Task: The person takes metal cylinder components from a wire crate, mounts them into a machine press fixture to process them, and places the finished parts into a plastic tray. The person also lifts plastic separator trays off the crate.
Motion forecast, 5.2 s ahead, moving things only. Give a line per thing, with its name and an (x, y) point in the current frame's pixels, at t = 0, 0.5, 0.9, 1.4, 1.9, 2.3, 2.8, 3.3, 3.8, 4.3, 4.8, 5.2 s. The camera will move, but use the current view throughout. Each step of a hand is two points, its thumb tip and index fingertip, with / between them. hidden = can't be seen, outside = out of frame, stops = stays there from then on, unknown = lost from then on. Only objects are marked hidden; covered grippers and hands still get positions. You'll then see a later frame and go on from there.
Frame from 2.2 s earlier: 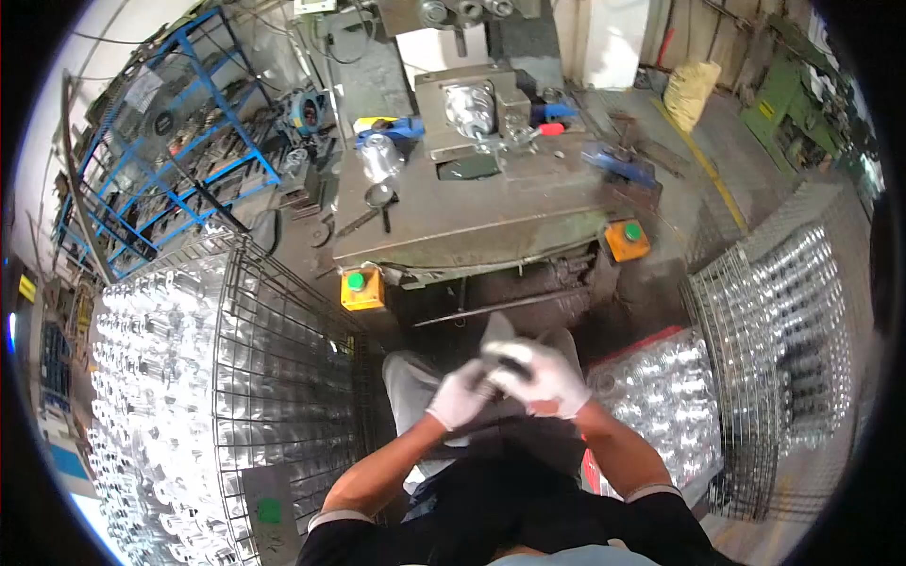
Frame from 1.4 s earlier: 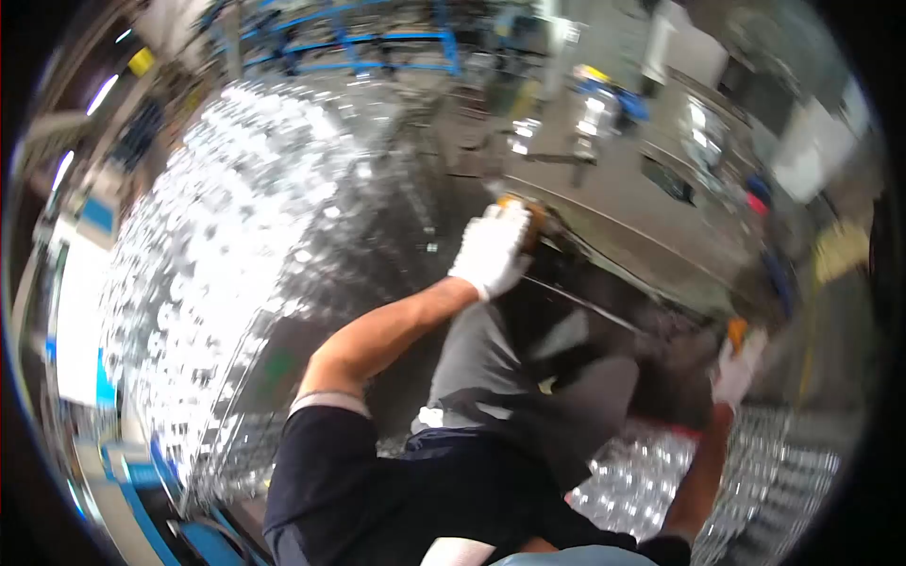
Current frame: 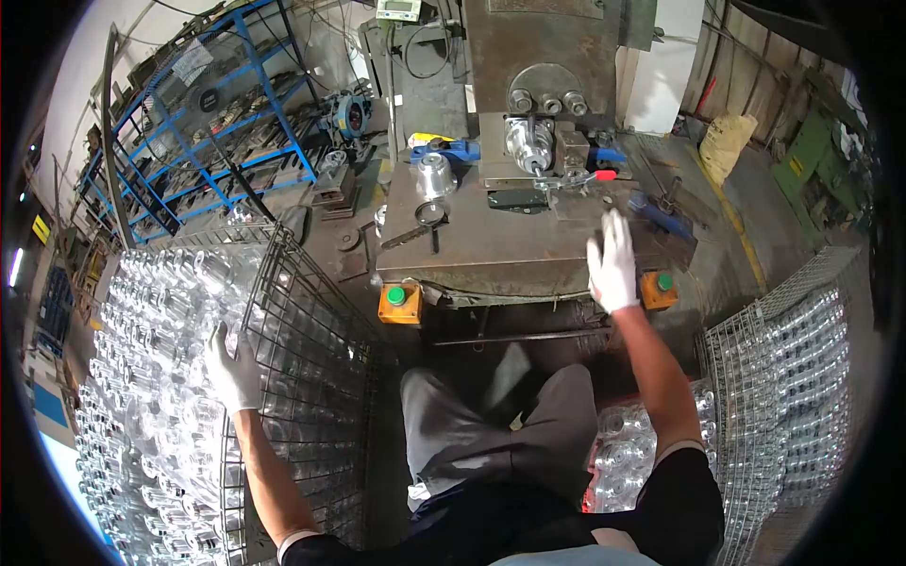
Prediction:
red-handled toggle clamp lever: (606, 175) (608, 201) (608, 196) (608, 196) (608, 196) (608, 196) (608, 196) (608, 196) (608, 196) (608, 196) (608, 188) (604, 169)
shiny metal cylinder: (529, 144) (529, 144) (530, 147) (501, 198) (630, 370) (712, 484) hidden hidden hidden hidden hidden hidden
shiny metal cylinder: hidden hidden (206, 262) (188, 252) (285, 275) (515, 399) (563, 368) (568, 346) (524, 240) (529, 145) stops
left hand: (240, 337)/(223, 324) (194, 340)/(179, 326) (219, 267)/(195, 249) (203, 252)/(175, 242) (278, 275)/(280, 240) (495, 389)/(503, 383) (565, 382)/(546, 349) (572, 372)/(552, 327) (500, 237)/(524, 232) (528, 139)/(534, 152) (521, 135)/(532, 148) (520, 158)/(513, 163)
right hand: (593, 243)/(608, 215) (598, 209)/(603, 201) (518, 159)/(537, 154) (483, 212)/(525, 193) (610, 387)/(639, 366) (705, 486)/(718, 493) (698, 481)/(702, 478) (633, 378)/(629, 354) (575, 283)/(573, 264) (593, 336)/(592, 325) (602, 182)/(604, 159) (601, 167)/(609, 153)

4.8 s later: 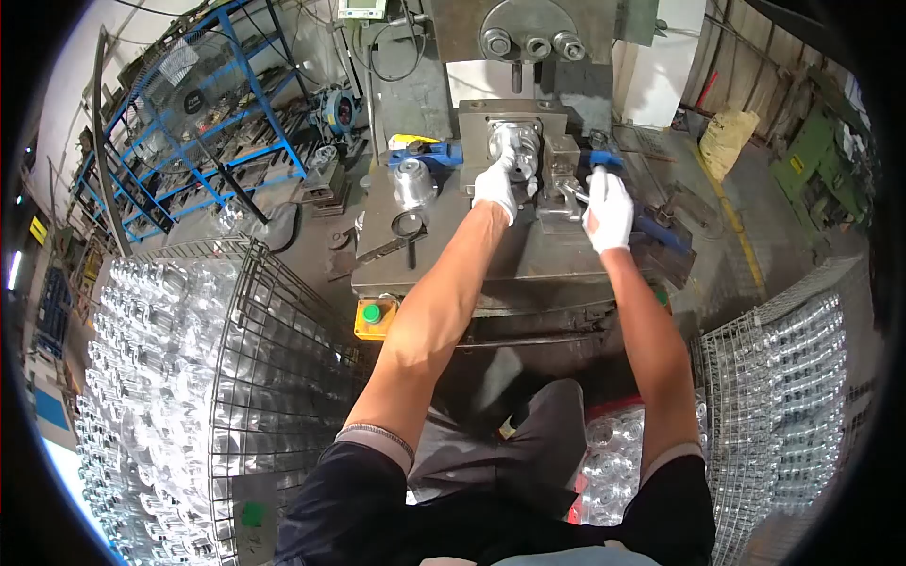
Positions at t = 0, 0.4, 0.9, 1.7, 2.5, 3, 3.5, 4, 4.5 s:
red-handled toggle clamp lever: (600, 202) (597, 181) (596, 206) stops
shiny metal cylinder: (515, 149) (512, 148) (511, 150) (511, 150) (511, 150) (486, 199) (671, 514) (681, 523) hidden
shiny metal cylinder: hidden hidden hidden (141, 344) (256, 348) (388, 407) (527, 436) (548, 417) (505, 282)
left hand: (505, 144)/(518, 157) (502, 173)/(496, 176) (403, 351)/(376, 314) (153, 343)/(128, 339) (237, 362)/(233, 352) (363, 416)/(382, 385) (533, 456)/(524, 414) (550, 419)/(545, 396) (480, 287)/(501, 263)
right hand: (593, 196)/(597, 171) (593, 180)/(602, 163) (644, 311)/(660, 289) (590, 280)/(610, 250) (502, 189)/(529, 179) (484, 212)/(502, 207) (663, 510)/(672, 512) (675, 519)/(691, 511) (680, 479)/(700, 471)

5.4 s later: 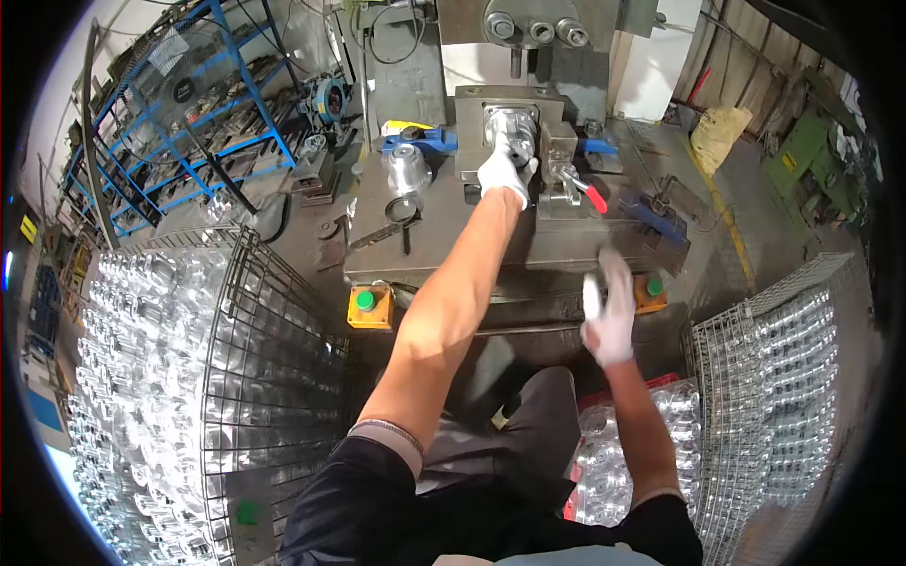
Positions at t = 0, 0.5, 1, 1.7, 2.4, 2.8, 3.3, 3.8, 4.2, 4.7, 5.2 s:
red-handled toggle clamp lever: (596, 200) (594, 173) (595, 170) (595, 170) (597, 184) (592, 198) stops
shiny metal cylinder: (512, 136) (511, 135) (506, 136) (506, 136) (506, 136) (506, 136) (497, 172) (620, 370) (668, 396) hidden hidden
shiny metal cylinder: hidden hidden hidden hidden (90, 383) (168, 283) (371, 374) (471, 395) (527, 380) (495, 276) (510, 144)
left hand: (499, 130)/(512, 141) (503, 137)/(512, 150) (400, 334)/(368, 295) (128, 339)/(123, 337) (83, 371)/(79, 374) (136, 292)/(148, 260) (358, 393)/(358, 344) (432, 384)/(455, 370) (509, 380)/(513, 367) (472, 273)/(485, 245) (492, 136)/(512, 139)
right hand: (590, 281)/(606, 252) (595, 145)/(596, 152) (632, 295)/(648, 276) (598, 291)/(616, 264) (590, 200)/(598, 184) (495, 178)/(513, 166) (478, 176)/(510, 173) (605, 384)/(627, 367) (658, 400)/(672, 390) (658, 391)/(678, 376) (603, 368)/(617, 349)

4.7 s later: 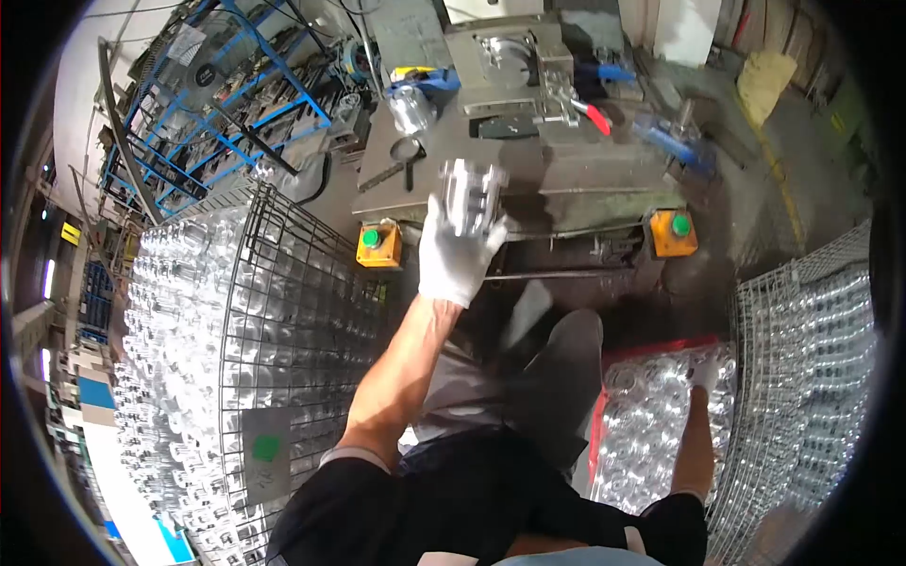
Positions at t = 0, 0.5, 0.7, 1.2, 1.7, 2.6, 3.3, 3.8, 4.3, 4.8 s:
red-handled toggle clamp lever: (599, 120) (599, 120) (599, 120) (610, 103) (601, 93) (601, 93) (602, 119) stops
shiny metal cylinder: (471, 198) (505, 69) (505, 65) (508, 64) (504, 63) (504, 63) (504, 63) (510, 61) (510, 64) (542, 217)
shiny metal cylinder: hidden hidden hidden hidden hidden hidden (175, 265) (181, 258) (325, 318) (423, 330)
left hand: (450, 196)/(469, 169) (484, 62)/(512, 66) (484, 61)/(508, 71) (487, 61)/(516, 72) (418, 231)/(400, 201) (201, 265)/(189, 251) (187, 259)/(167, 258) (166, 273)/(167, 257) (309, 333)/(320, 298) (401, 331)/(411, 300)
right hand: (694, 357)/(717, 342) (623, 319)/(642, 299) (603, 281)/(621, 257) (605, 74)/(609, 57) (641, 210)/(654, 188) (615, 220)/(634, 193) (599, 142)/(606, 132) (503, 68)/(509, 70) (499, 67)/(526, 76) (518, 244)/(569, 215)

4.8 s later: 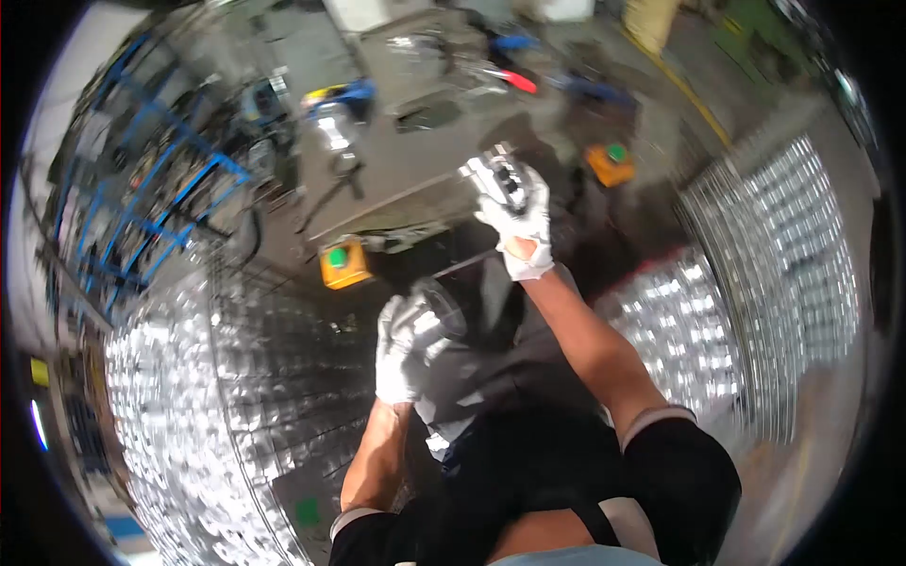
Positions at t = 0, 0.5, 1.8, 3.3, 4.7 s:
shiny metal cylinder: (497, 178) (698, 307) hidden hidden hidden
shiny metal cylinder: (426, 320) (525, 298) (417, 59) stops
left hand: (404, 330)/(399, 300) (496, 297)/(514, 282) (418, 58)/(418, 67) (379, 280)/(341, 254) (146, 401)/(130, 408)
right hand: (484, 209)/(518, 170) (687, 313)/(700, 302) (581, 247)/(586, 231) (579, 162)/(591, 138) (481, 116)/(499, 108)

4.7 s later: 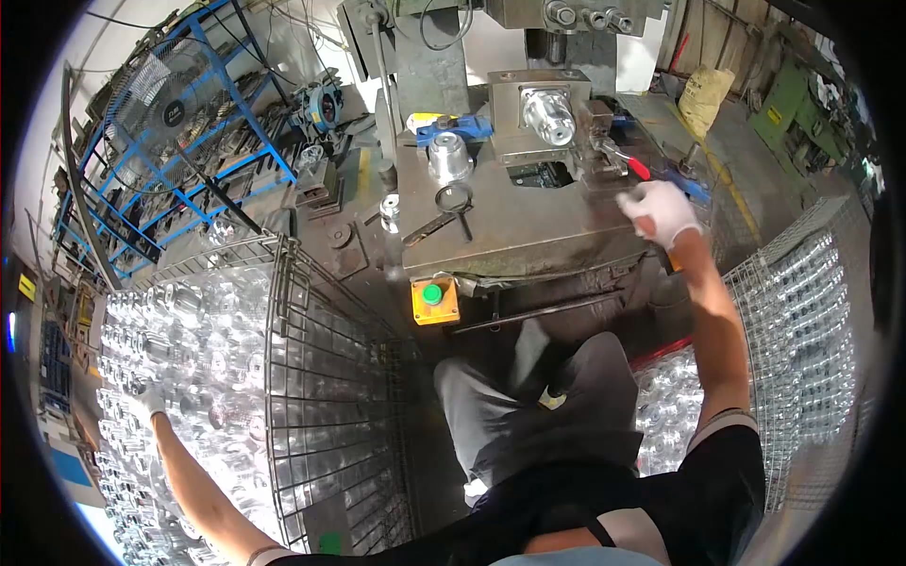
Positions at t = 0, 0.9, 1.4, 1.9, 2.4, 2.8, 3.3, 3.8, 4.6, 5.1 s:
red-handled toggle clamp lever: (640, 168) (640, 168) (640, 168) (640, 168) (640, 168) (640, 168) (640, 168) (634, 163) (625, 145) (625, 145)
shiny metal cylinder: (548, 117) (587, 217) (715, 388) (704, 411) hidden hidden hidden hidden hidden hidden
shiny metal cylinder: (137, 388) (295, 369) (591, 380) (618, 349) (620, 305) (577, 203) (552, 123) stops
left hand: (141, 381)/(120, 382) (274, 416)/(252, 382) (590, 380)/(576, 368) (625, 363)/(602, 339) (613, 317)/(594, 279) (566, 202)/(574, 191) (553, 118)/(552, 127) (548, 114)/(546, 125) (479, 313)/(447, 276) (407, 325)/(378, 292)
right hand: (621, 200)/(629, 194) (572, 236)/(605, 207) (710, 391)/(721, 384) (691, 414)/(704, 401) (651, 324)/(660, 286) (621, 266)/(626, 229) (626, 300)/(622, 284) (631, 151)/(634, 128) (668, 254)/(677, 231) (661, 257)/(674, 235)

